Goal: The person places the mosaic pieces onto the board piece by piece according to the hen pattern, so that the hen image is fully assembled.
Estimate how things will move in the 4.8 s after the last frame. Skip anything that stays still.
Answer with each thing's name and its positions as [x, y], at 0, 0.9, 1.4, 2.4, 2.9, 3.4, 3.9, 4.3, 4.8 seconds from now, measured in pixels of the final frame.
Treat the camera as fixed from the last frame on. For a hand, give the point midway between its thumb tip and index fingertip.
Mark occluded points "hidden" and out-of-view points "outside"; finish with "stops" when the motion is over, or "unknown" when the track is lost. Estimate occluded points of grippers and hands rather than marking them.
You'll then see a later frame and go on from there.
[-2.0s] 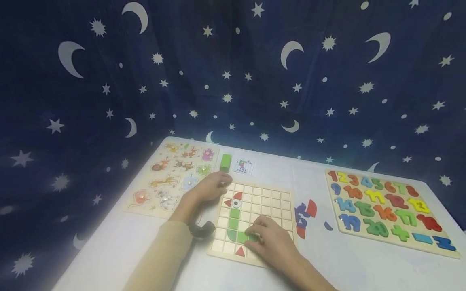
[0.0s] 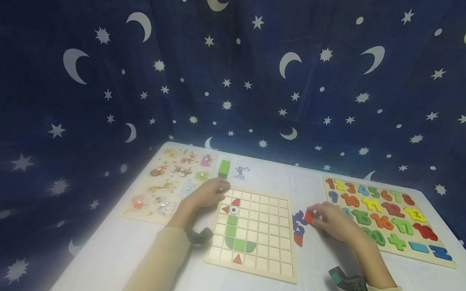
red quarter-circle mosaic piece: [310, 214] [311, 214] [308, 214] [309, 212] [293, 211] [258, 223] [244, 234] stops
right hand: [311, 219] [314, 214] [315, 216] [312, 214] [291, 214] [256, 225] [242, 234] stops

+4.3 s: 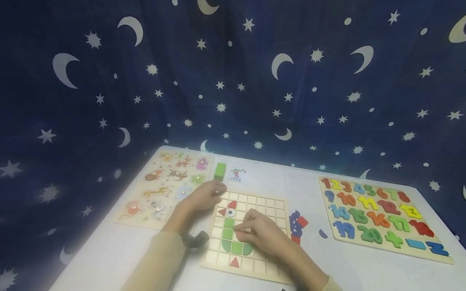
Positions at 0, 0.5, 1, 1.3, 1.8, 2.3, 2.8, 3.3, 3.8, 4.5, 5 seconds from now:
red square mosaic piece: [302, 221] [302, 221] [302, 221] [302, 221] [302, 221] [302, 221] [303, 221] [306, 221] [282, 219] [249, 237] [248, 238]
right hand: [236, 235] [237, 235] [238, 237] [240, 237] [292, 220] [303, 224] [304, 225] [307, 224] [284, 219] [251, 236] [252, 240]

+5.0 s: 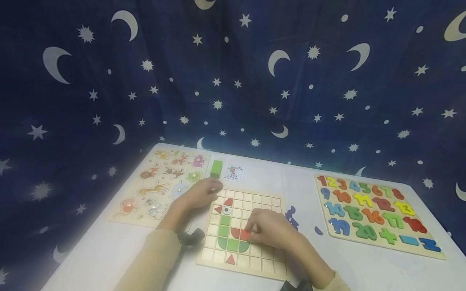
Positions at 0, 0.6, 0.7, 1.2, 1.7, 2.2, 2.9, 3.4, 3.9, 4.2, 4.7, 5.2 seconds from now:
red quarter-circle mosaic piece: [292, 237] [292, 237] [292, 237] [292, 237] [292, 237] [292, 232] [296, 225] stops
right hand: [248, 238] [248, 237] [248, 237] [254, 233] [289, 230] [294, 226] [300, 228] [303, 228] [300, 229] stops

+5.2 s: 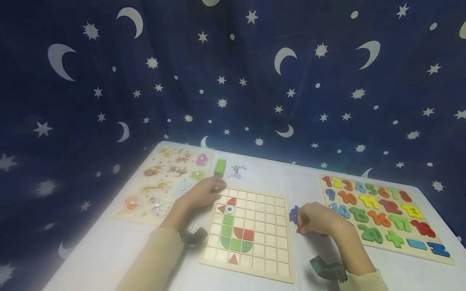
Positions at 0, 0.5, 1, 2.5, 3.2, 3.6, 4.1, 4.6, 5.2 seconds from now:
red quarter-circle mosaic piece: [300, 228] [272, 223] [260, 234] stops
small dark blue mosaic piece: hidden hidden [307, 219] [307, 219] [306, 218] [306, 218] [306, 217] [309, 211] [294, 211]
right hand: [304, 232] [273, 229] [262, 238] [261, 237] [287, 219] [309, 221] [309, 222] [310, 217] [296, 214]

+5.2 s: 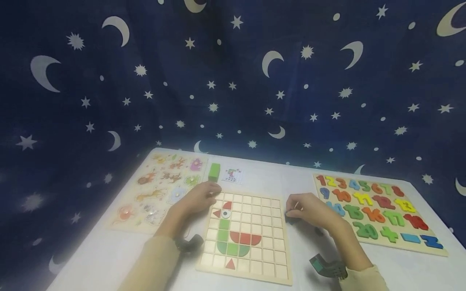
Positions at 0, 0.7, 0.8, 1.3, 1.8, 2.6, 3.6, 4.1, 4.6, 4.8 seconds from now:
small dark blue mosaic piece: [288, 212] [260, 222] [259, 223] [255, 226] [257, 228] stops
right hand: [290, 215] [261, 224] [258, 225] [256, 229] [258, 230] [256, 231] [259, 232] [270, 220] [297, 213] [295, 212]

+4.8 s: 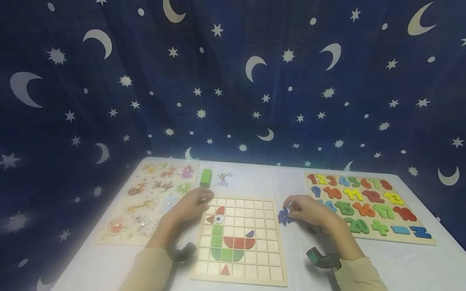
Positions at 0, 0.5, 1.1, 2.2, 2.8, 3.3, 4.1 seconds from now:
small dark blue mosaic piece: [286, 211] [286, 211] [285, 211] [260, 223] stops
right hand: [288, 213] [286, 212] [289, 212] [263, 225] [261, 227] stops

